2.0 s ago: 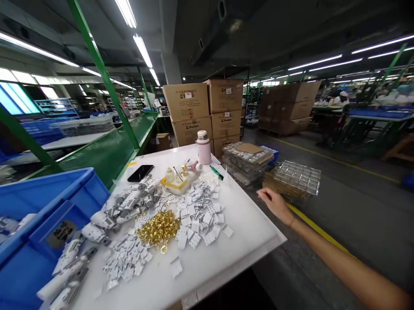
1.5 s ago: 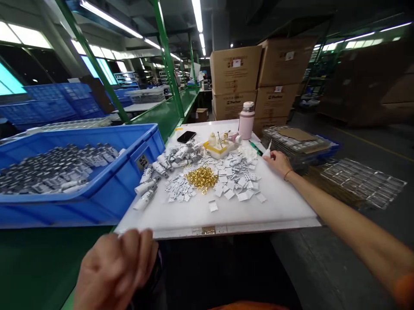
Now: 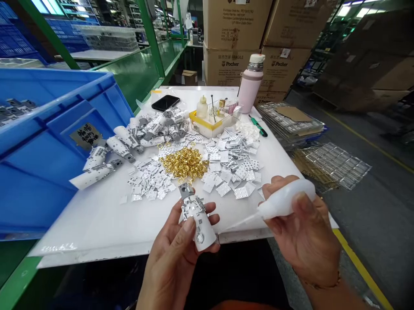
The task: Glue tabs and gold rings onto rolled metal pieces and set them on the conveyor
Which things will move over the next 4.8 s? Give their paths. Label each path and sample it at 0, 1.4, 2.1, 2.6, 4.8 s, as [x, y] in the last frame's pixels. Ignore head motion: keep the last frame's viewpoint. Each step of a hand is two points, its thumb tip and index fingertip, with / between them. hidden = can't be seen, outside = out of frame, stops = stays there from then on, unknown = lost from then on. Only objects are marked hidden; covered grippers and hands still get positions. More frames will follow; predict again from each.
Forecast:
white squeeze glue bottle: [286, 199] [274, 214] [277, 218] [293, 235] [304, 242]
white and gray rolled metal piece: [197, 219] [200, 225] stops
left hand: [196, 214]/[195, 194] [197, 227]/[195, 207] [198, 223]/[198, 206] [198, 225]/[198, 206] [196, 223]/[201, 203]
right hand: [296, 192]/[276, 195] [272, 212]/[257, 206] [270, 217]/[259, 211] [289, 237]/[271, 221] [301, 246]/[283, 229]

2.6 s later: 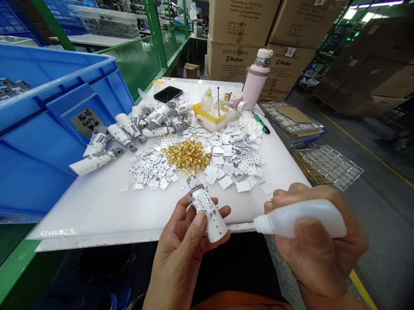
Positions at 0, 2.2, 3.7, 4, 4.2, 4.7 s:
white squeeze glue bottle: [300, 220] [312, 227] [303, 231] [307, 235] [311, 240] [335, 242]
right hand: [300, 220]/[282, 206] [312, 228]/[294, 213] [299, 233]/[288, 214] unknown

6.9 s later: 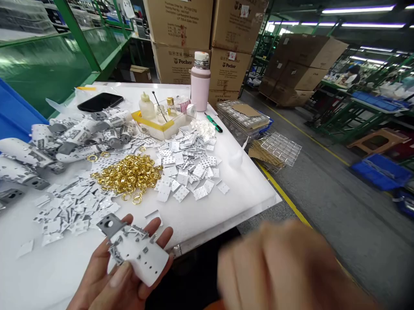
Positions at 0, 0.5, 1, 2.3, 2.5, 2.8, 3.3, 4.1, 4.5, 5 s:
white and gray rolled metal piece: hidden [137, 253] [139, 282] [145, 298] [146, 294] [148, 293] [146, 293] [113, 301] outside [56, 307]
white perforated square tab: [223, 188] [221, 191] [134, 297] outside [149, 306] [146, 305] [148, 302] [124, 309] outside outside
right hand: [266, 214]/[260, 232] [225, 194]/[227, 194] [174, 280]/[145, 286] [189, 309]/outside [191, 308]/outside [184, 298]/outside outside outside [74, 285]/[58, 294] [107, 158]/[111, 165]

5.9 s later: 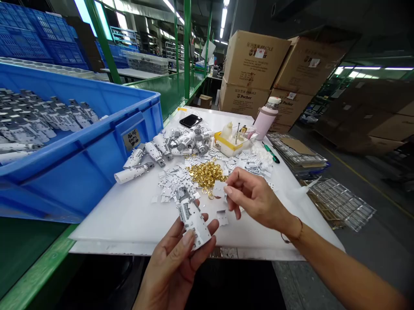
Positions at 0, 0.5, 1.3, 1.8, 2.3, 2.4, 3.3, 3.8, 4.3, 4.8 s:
white and gray rolled metal piece: [192, 219] [214, 222] [217, 224] [224, 228] [227, 229] [227, 230] [227, 230] [224, 227] [232, 230] [237, 227]
white perforated square tab: [193, 236] hidden hidden hidden hidden hidden hidden hidden hidden [232, 249]
white perforated square tab: [219, 189] [231, 221] [229, 226] [235, 230] [239, 231] [239, 232] [237, 233] [232, 232] [241, 243] [247, 248]
left hand: [193, 224]/[194, 205] [218, 227]/[218, 207] [224, 230]/[223, 212] [225, 236]/[235, 227] [226, 236]/[235, 231] [228, 237]/[236, 231] [229, 235]/[233, 235] [230, 231]/[235, 228] [233, 239]/[240, 230] [235, 238]/[231, 216]
right hand: [226, 188]/[230, 191] [242, 237]/[235, 237] [251, 250]/[233, 243] [254, 246]/[237, 235] [254, 242]/[241, 231] [254, 244]/[242, 231] [257, 248]/[239, 232] [255, 251]/[235, 235] [258, 256]/[242, 248] [247, 256]/[235, 239]

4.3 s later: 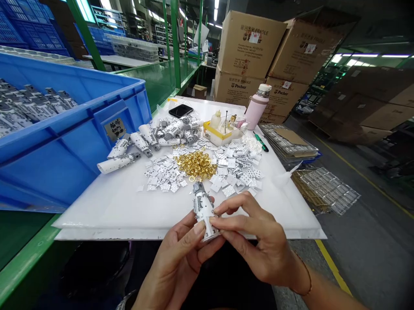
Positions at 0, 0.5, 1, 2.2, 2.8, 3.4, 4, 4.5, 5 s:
white squeeze glue bottle: [283, 178] [283, 178] [283, 178] [284, 198] [278, 207] [279, 210] [297, 221] [286, 222] [303, 174]
white and gray rolled metal piece: [205, 213] [211, 210] [207, 202] [210, 203] [211, 203] [212, 203] [212, 204] [214, 204] [209, 206]
left hand: [206, 220]/[213, 212] [207, 219]/[208, 200] [206, 220]/[199, 220] [206, 216]/[209, 214] [206, 213]/[210, 212] [206, 214]/[210, 212] [208, 217]/[209, 215] [208, 217]/[210, 217] [204, 221]/[207, 214]
right hand: [228, 234]/[212, 228] [216, 235]/[209, 220] [209, 228]/[210, 212] [285, 193]/[275, 196] [269, 203]/[267, 199] [269, 207]/[266, 200] [284, 217]/[279, 205] [273, 220]/[271, 210] [304, 181]/[290, 181]

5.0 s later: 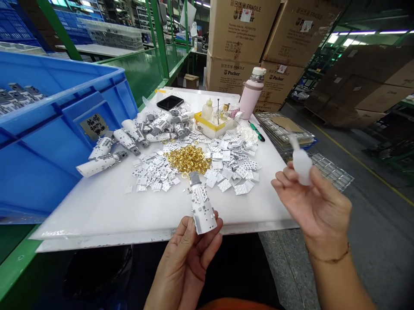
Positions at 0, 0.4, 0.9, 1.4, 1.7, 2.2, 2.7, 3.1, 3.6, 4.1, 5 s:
white squeeze glue bottle: [301, 164] [278, 173] stops
white and gray rolled metal piece: [202, 204] [160, 213] [141, 220] [148, 216] [162, 202] [163, 204] [172, 199] [180, 199] [192, 198] [197, 198] [196, 197]
white perforated square tab: [204, 220] [155, 234] [136, 244] [142, 238] [160, 220] [160, 221] [171, 217] [178, 216] [190, 215] [197, 214] [198, 213]
small white tab: hidden hidden hidden [182, 183] [184, 187] [188, 196] [192, 208] [198, 207] [207, 202] [207, 203] [207, 207]
left hand: [197, 221]/[200, 213] [165, 237]/[161, 217] [146, 242]/[142, 226] [143, 236]/[148, 219] [158, 222]/[161, 215] [158, 225]/[161, 214] [168, 220]/[172, 209] [175, 217]/[177, 210] [190, 216]/[190, 219] [193, 214]/[197, 215] [194, 214]/[194, 219]
right hand: [303, 172]/[288, 172] [271, 175]/[279, 170] [179, 186]/[180, 189] [181, 182]/[181, 187] [185, 184]/[183, 190] [195, 197]/[196, 204] [201, 212]/[195, 211] [204, 212]/[201, 213] [219, 208]/[212, 204] [216, 211]/[209, 204] [216, 214]/[210, 211]

